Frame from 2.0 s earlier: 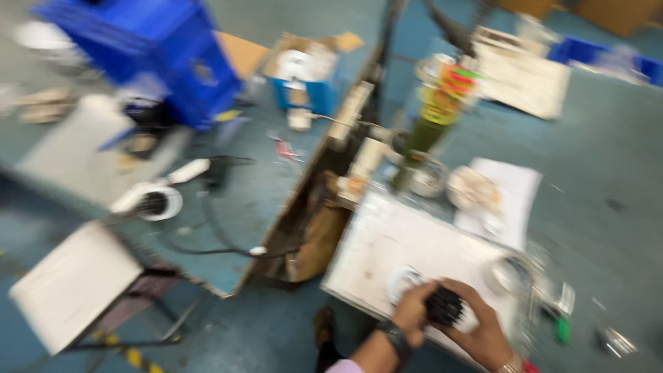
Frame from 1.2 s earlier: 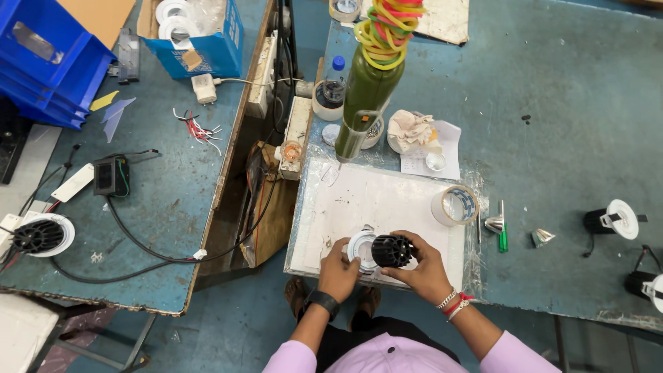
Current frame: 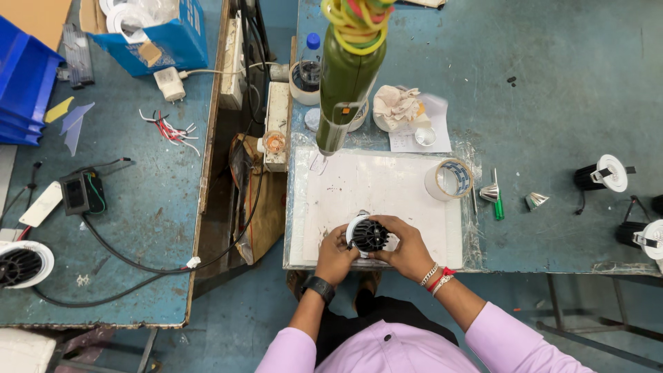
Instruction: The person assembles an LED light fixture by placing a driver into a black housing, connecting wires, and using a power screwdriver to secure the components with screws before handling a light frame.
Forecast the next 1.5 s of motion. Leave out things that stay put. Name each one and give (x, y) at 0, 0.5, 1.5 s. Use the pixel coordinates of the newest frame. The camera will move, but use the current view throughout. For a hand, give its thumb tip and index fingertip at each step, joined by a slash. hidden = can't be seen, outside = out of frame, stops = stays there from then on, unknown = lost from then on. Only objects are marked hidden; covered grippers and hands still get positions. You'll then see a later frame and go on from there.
black finned housing: (369, 235) (369, 234) (353, 245)
left hand: (360, 247)/(355, 226) (377, 234)/(368, 225) (351, 251)/(346, 236)
right hand: (369, 257)/(370, 220) (373, 257)/(377, 215) (372, 243)/(371, 237)

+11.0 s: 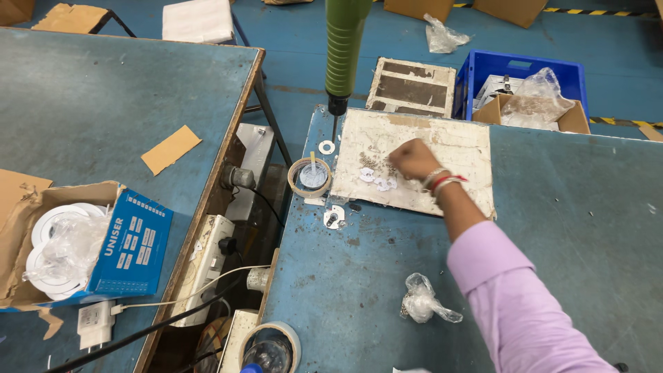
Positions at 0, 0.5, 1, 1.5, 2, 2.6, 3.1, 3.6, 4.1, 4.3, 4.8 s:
right hand: (393, 160)/(393, 164) (424, 160)/(419, 155) outside outside outside outside outside outside outside outside outside

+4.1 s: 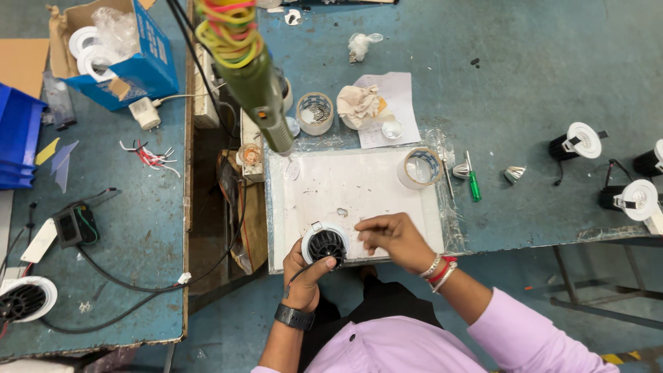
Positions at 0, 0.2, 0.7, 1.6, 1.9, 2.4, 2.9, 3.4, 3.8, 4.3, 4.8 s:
black finned housing: (326, 248) (328, 247) (333, 246) (323, 247) (309, 247) (313, 249) (318, 249) (319, 248) (320, 252) (324, 250) (328, 248)
white round light frame: (324, 242) (326, 242) (330, 241) (325, 244) (314, 246) (319, 255) (324, 256) (324, 257) (325, 259) (327, 251) (328, 243)
green power screwdriver with rubber bands: (252, 83) (252, 83) (252, 83) (252, 83) (225, 97) (350, 189) (347, 190) (333, 189) (327, 198) (320, 235) (306, 91)
left hand: (334, 259)/(325, 235) (335, 259)/(327, 236) (342, 258)/(332, 234) (325, 255)/(320, 236) (307, 252)/(303, 238) (304, 247)/(304, 233) (309, 246)/(307, 226) (309, 245)/(309, 230) (310, 246)/(310, 231) (311, 245)/(304, 226) (339, 258)/(328, 237)
right hand: (364, 235)/(356, 228) (354, 244)/(350, 242) (352, 240)/(351, 239) (341, 195)/(338, 176) (252, 157)/(236, 101) (366, 240)/(324, 213) (376, 233)/(326, 212) (373, 233)/(320, 214) (373, 239)/(308, 208) (371, 259)/(306, 222) (361, 208)/(359, 147)

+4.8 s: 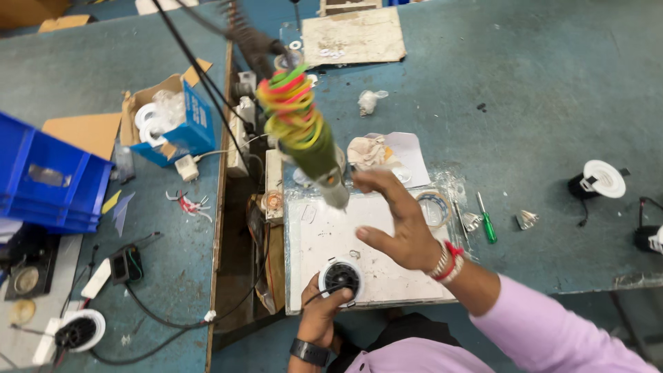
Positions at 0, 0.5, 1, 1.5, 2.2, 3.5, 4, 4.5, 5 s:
black finned housing: (341, 281) (358, 277) (359, 280) (356, 287) (351, 286) (349, 289) (349, 290) (350, 298) (355, 296)
white round light frame: (341, 277) (343, 273) (343, 275) (342, 286) (337, 281) (337, 287) (337, 286) (339, 294) (345, 292)
green power screwdriver with rubber bands: (309, 145) (309, 145) (309, 145) (309, 145) (309, 145) (343, 141) (346, 107) (331, 159) (330, 176)
left hand: (350, 291)/(341, 270) (375, 295)/(352, 266) (370, 295)/(353, 263) (366, 291)/(355, 278) (363, 297)/(333, 274) (353, 294)/(348, 282) (352, 294)/(346, 279) (352, 299)/(347, 278) (357, 297)/(350, 276)
right hand: (356, 241)/(355, 188) (361, 270)/(358, 268) (368, 260)/(362, 261) (379, 245)/(373, 230) (379, 232)/(387, 231) (355, 230)/(346, 229) (371, 208)/(366, 210) (367, 223)/(364, 224) (371, 242)/(367, 240)

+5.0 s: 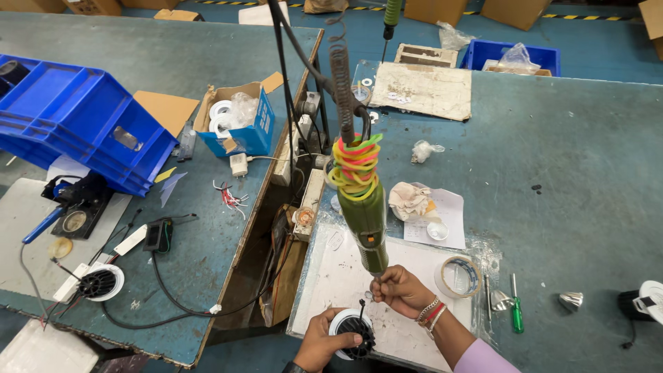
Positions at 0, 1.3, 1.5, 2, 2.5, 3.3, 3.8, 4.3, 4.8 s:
black finned housing: (355, 337) (358, 340) (357, 341) (355, 341) (354, 337) (344, 322) (355, 315) stops
white round light frame: (346, 328) (346, 333) (345, 335) (343, 334) (342, 331) (332, 314) (343, 305) stops
green power screwdriver with rubber bands: (364, 212) (383, 160) (381, 162) (376, 212) (304, 188) (302, 211) (320, 251) (318, 254) (323, 248)
left hand: (356, 338)/(355, 314) (360, 341)/(356, 318) (359, 342)/(356, 319) (357, 340)/(355, 320) (353, 336)/(353, 318) (347, 320)/(342, 304) (361, 316)/(352, 297) stops
right hand: (385, 286)/(382, 282) (383, 261)/(377, 259) (384, 250)/(379, 251) (379, 257)/(362, 256) (349, 191)/(308, 179) (322, 231)/(295, 195) (358, 274)/(333, 229) (363, 289)/(336, 240) (362, 287)/(336, 239)

